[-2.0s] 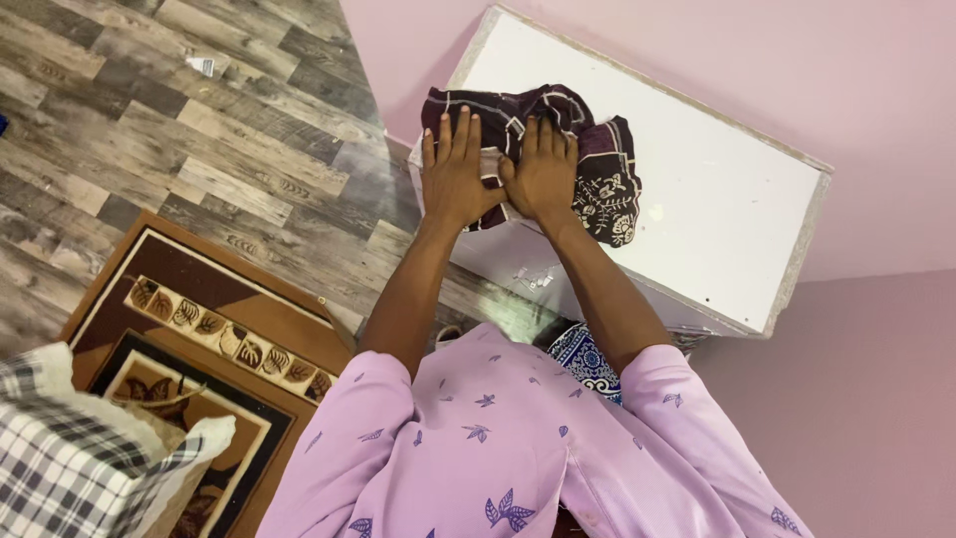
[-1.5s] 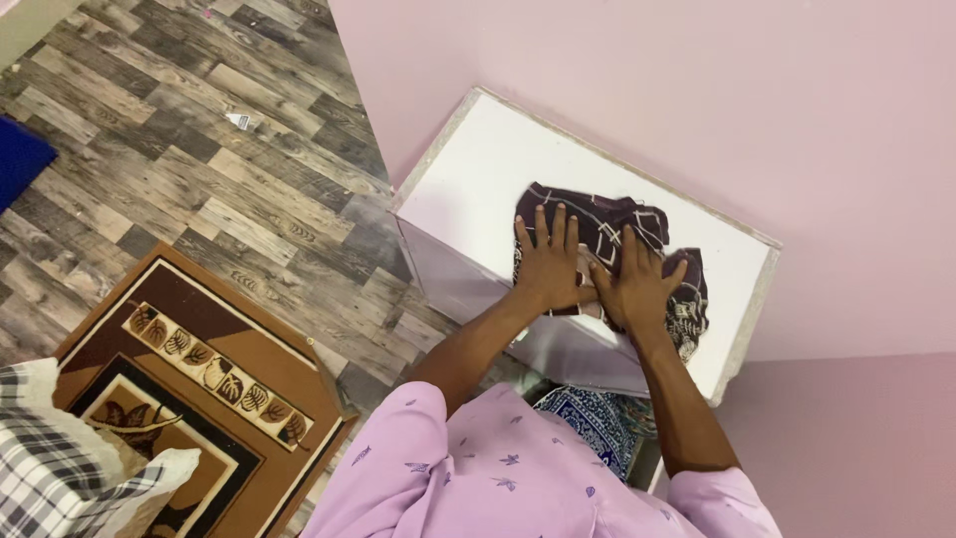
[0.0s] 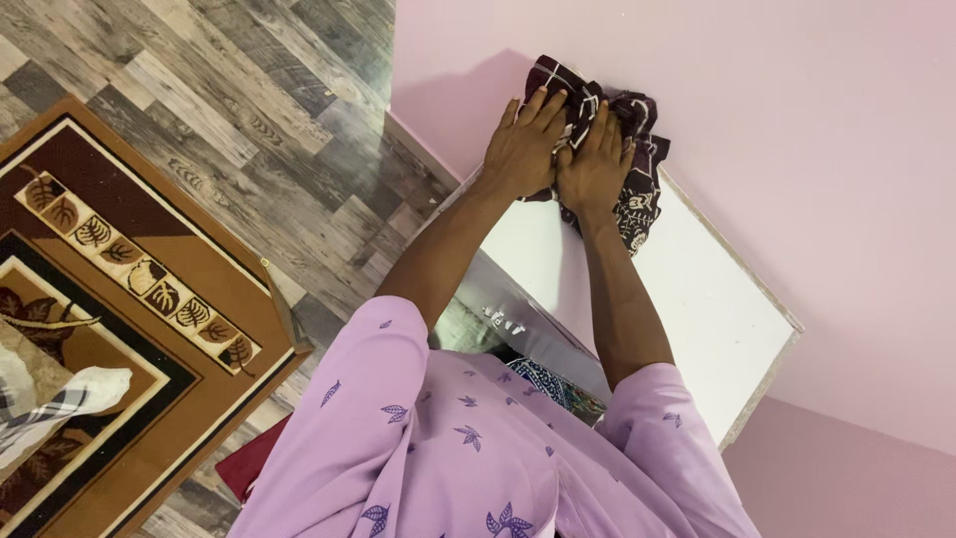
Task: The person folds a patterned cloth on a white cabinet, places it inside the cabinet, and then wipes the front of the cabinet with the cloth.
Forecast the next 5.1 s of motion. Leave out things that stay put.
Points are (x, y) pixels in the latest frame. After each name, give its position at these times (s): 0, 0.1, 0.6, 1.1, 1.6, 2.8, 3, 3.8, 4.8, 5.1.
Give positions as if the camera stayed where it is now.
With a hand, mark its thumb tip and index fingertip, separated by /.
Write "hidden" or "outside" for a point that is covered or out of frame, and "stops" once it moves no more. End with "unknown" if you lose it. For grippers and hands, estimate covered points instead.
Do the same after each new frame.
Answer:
dark purple patterned cloth: (595, 145) (588, 147) (589, 239) (683, 365) (692, 355) (720, 285) (707, 308) (666, 435) (544, 343) (502, 303)
left hand: (547, 165)/(559, 118) (554, 162)/(556, 112) (562, 256)/(545, 199) (641, 382)/(654, 324) (657, 398)/(696, 319) (698, 305)/(718, 245) (683, 329)/(701, 264) (633, 448)/(654, 396) (510, 355)/(543, 319) (443, 319)/(477, 268)
right hand: (562, 146)/(607, 103) (561, 152)/(605, 108) (568, 248)/(604, 211) (659, 380)/(714, 359) (663, 355)/(718, 336) (707, 274)/(748, 267) (695, 297)/(738, 289) (637, 449)/(694, 452) (499, 365)/(565, 368) (448, 336)/(504, 307)

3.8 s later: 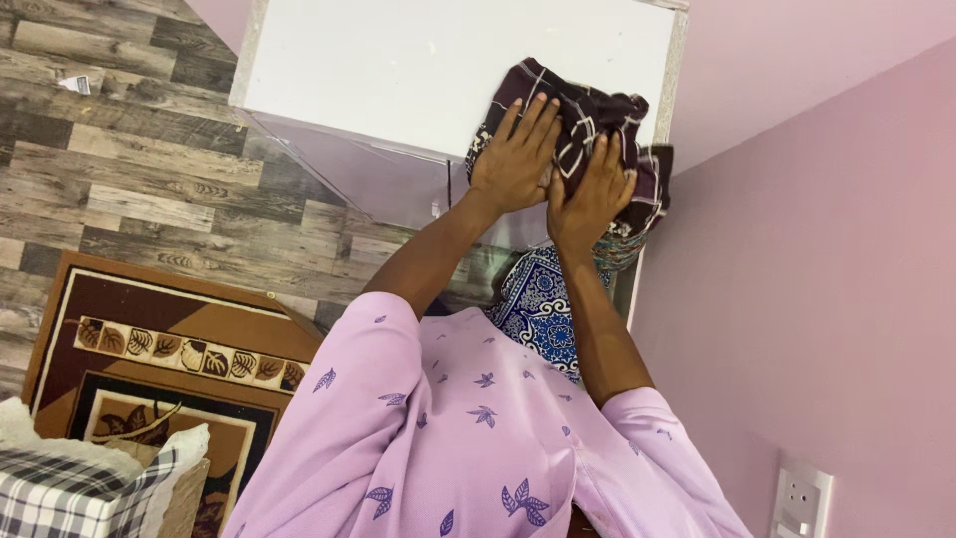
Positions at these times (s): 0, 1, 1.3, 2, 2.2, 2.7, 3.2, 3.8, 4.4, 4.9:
dark purple patterned cloth: (575, 142) (407, 111) (352, 96) (515, 114) (533, 121) (565, 109) (587, 78) (616, 9) outside outside
left hand: (556, 176)/(551, 115) (384, 139)/(383, 81) (320, 145)/(315, 77) (476, 131)/(485, 74) (506, 139)/(519, 83) (544, 137)/(570, 80) (570, 141)/(609, 54) (607, 18)/outside (612, 0)/outside outside
right hand: (553, 170)/(602, 138) (394, 164)/(441, 125) (326, 153)/(349, 94) (508, 133)/(553, 104) (527, 152)/(572, 127) (547, 154)/(606, 122) (571, 117)/(611, 75) (614, 11)/outside outside outside

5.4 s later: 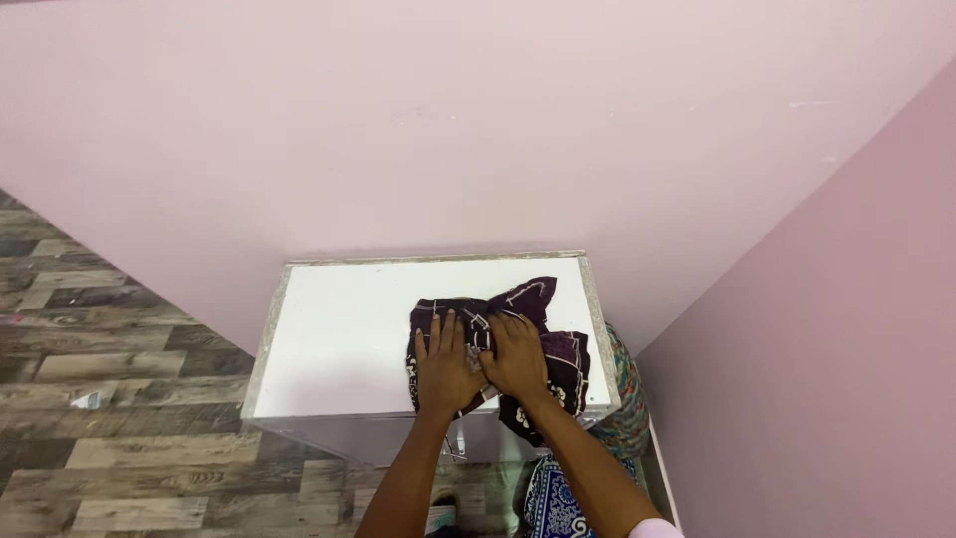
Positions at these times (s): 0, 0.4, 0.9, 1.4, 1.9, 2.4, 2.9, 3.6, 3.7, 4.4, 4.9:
dark purple patterned cloth: (500, 347) (507, 346) (525, 330) (529, 298) (543, 297) (517, 357) (550, 369) (471, 381) (444, 389) (335, 409) (314, 402)
left hand: (488, 363)/(457, 321) (501, 353)/(461, 311) (517, 335)/(482, 291) (524, 314)/(491, 266) (535, 314)/(500, 265) (516, 376)/(466, 328) (543, 392)/(499, 341) (451, 409)/(437, 360) (424, 406)/(406, 362) (318, 429)/(288, 392) (309, 431)/(263, 402)
right hand: (486, 350)/(493, 314) (505, 344)/(523, 309) (516, 323)/(531, 297) (521, 293)/(538, 271) (534, 292)/(551, 262) (515, 358)/(522, 317) (546, 368)/(566, 331) (468, 376)/(490, 343) (437, 378)/(459, 342) (325, 405)/(338, 364) (299, 407)/(303, 363)

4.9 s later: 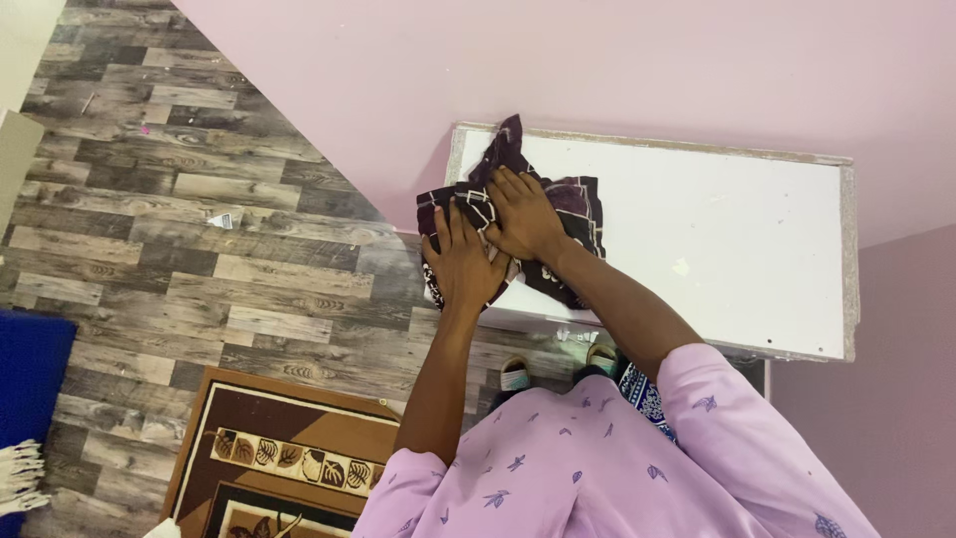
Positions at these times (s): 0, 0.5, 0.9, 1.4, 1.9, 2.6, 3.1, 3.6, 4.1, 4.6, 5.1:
dark purple patterned cloth: (511, 221) (534, 200) (640, 208) (744, 214) (727, 229) (718, 235) (704, 216) (707, 212) (683, 215) (680, 211) (703, 222)
left hand: (510, 247)/(461, 216) (534, 212)/(478, 180) (641, 206)/(600, 164) (745, 224)/(702, 169) (726, 246)/(697, 174) (709, 262)/(675, 203) (698, 250)/(667, 189) (700, 252)/(668, 188) (679, 250)/(646, 189) (677, 249)/(645, 186) (696, 265)/(667, 197)
right hand: (494, 225)/(496, 182) (518, 200)/(522, 156) (642, 198)/(647, 161) (740, 205)/(777, 159) (726, 224)/(769, 180) (708, 233)/(738, 199) (701, 214)/(728, 183) (706, 207)/(730, 182) (681, 211)/(702, 189) (682, 207)/(703, 183) (701, 220)/(725, 199)

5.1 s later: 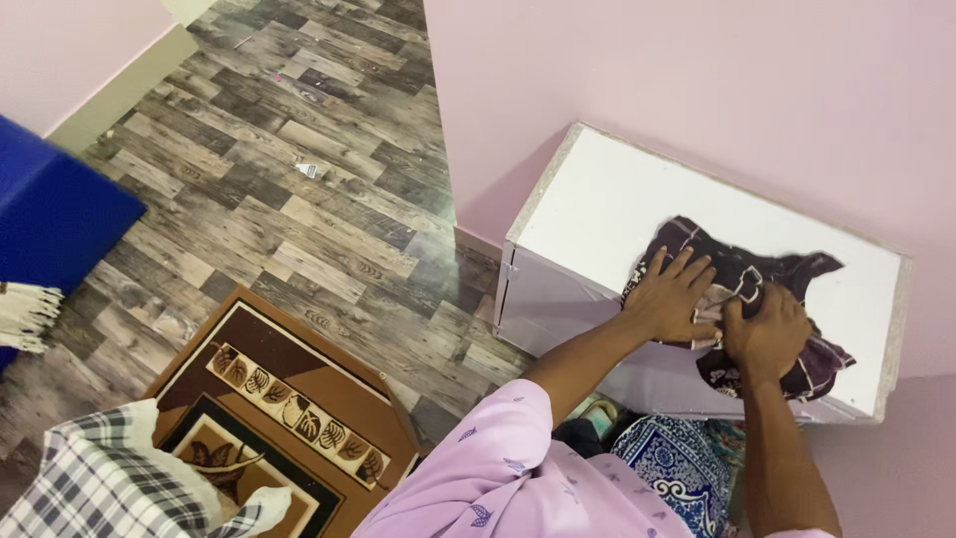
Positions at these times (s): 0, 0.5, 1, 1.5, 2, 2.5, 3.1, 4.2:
dark purple patterned cloth: (735, 302) (737, 302) (734, 296) (707, 271) (737, 280) (726, 285) (734, 279) (758, 275)
left hand: (715, 336)/(708, 268) (708, 337)/(702, 269) (710, 324)/(698, 260) (694, 302)/(680, 241) (715, 309)/(709, 241) (703, 310)/(701, 244) (716, 301)/(712, 235) (746, 282)/(734, 216)
right hand: (733, 299)/(762, 290) (727, 300)/(761, 285) (724, 292)/(759, 273) (699, 273)/(735, 254) (723, 278)/(762, 260) (715, 283)/(754, 259) (724, 275)/(764, 250) (754, 255)/(786, 239)

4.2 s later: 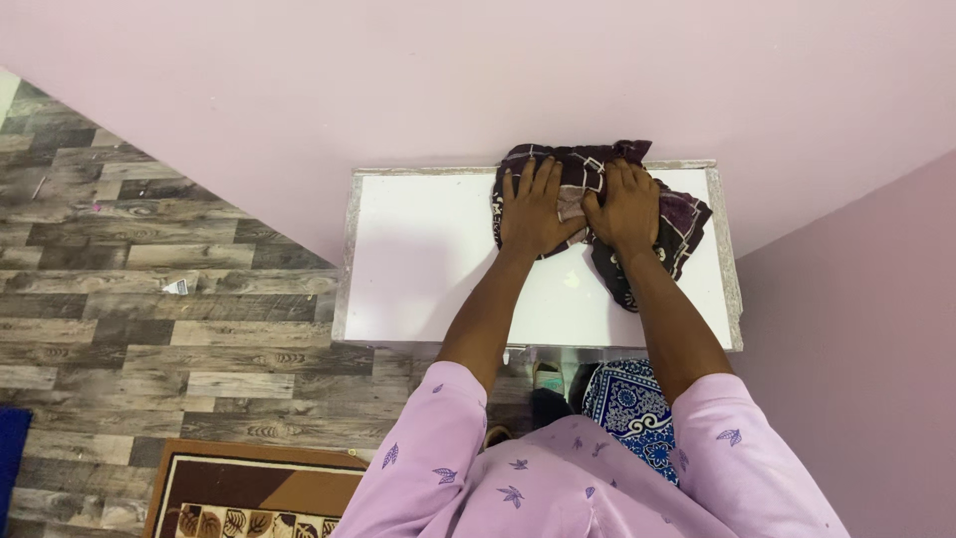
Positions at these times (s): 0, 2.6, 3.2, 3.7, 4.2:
dark purple patterned cloth: (600, 209) hidden (588, 288) (594, 299) (598, 302)

